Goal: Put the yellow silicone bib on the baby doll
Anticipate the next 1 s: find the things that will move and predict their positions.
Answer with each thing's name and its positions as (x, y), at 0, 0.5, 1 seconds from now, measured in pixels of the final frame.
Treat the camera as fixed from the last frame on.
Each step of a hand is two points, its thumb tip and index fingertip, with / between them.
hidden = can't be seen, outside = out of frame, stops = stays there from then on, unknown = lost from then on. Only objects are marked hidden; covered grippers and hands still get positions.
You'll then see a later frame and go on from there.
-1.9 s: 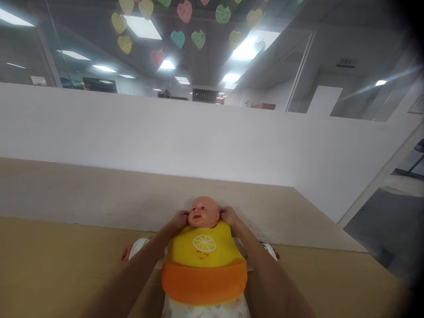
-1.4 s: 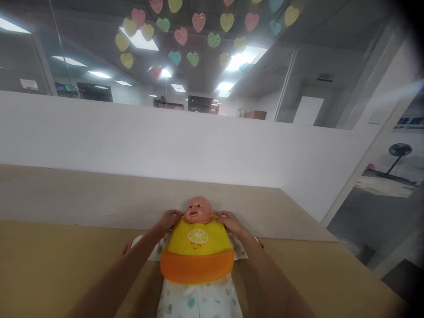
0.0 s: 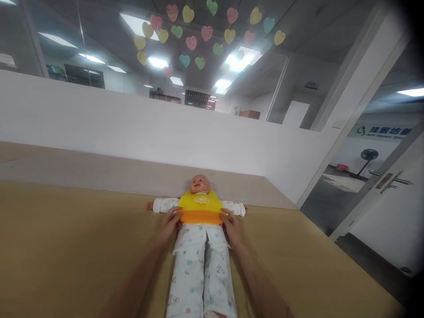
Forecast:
right hand: (222, 215)/(222, 211) (226, 217)/(227, 214) (228, 220)/(229, 216)

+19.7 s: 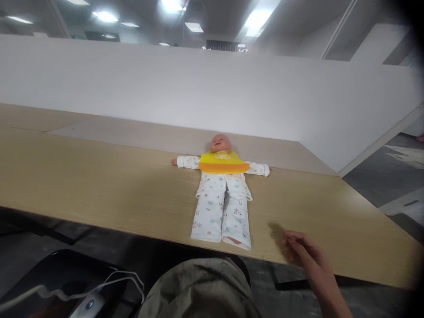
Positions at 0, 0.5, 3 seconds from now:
right hand: (289, 239)/(285, 235) (246, 250)/(253, 249) unknown

